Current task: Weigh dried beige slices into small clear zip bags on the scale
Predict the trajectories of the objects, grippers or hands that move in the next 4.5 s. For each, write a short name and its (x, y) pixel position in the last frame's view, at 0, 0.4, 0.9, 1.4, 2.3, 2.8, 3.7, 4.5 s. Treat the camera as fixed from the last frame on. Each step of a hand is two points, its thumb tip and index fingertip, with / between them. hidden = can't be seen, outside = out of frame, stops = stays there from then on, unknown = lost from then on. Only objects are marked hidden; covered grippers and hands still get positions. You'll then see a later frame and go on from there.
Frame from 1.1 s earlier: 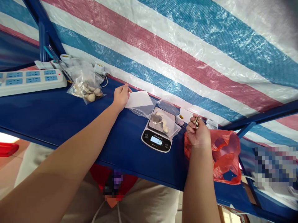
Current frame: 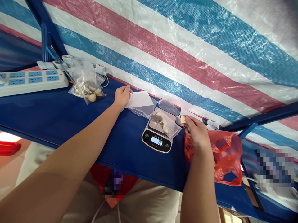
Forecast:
handful of dried beige slices: (183, 120) (183, 119) (185, 127) (178, 136) (181, 147) (180, 144) (177, 139) (169, 132)
right hand: (184, 117)/(182, 117) (183, 120)/(184, 118) (187, 126)/(188, 126) (181, 133)/(184, 140) (181, 135)/(182, 137) (182, 137)/(185, 135) (181, 136)/(184, 135) (185, 136)/(187, 140)

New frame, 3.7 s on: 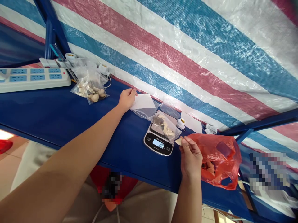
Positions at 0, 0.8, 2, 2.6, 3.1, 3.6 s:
clear zip bag of beige and dark slices: (165, 126) (165, 126) (165, 126) (172, 123) (171, 118) (166, 125)
handful of dried beige slices: (179, 142) (171, 135) hidden hidden hidden hidden
right hand: (183, 139)/(185, 138) (186, 140)/(188, 143) (181, 136)/(180, 131) (186, 116)/(182, 114) (185, 113)/(186, 112) (182, 145)/(186, 160)

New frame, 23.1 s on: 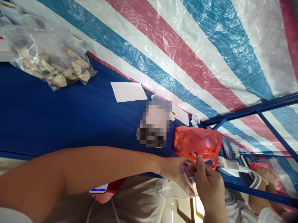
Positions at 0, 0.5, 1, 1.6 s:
small clear zip bag: (175, 184) (174, 187) (168, 190) (174, 188)
right hand: (195, 155)/(189, 171) (210, 159)/(204, 171) (218, 137)/(209, 146) (201, 142)/(203, 145)

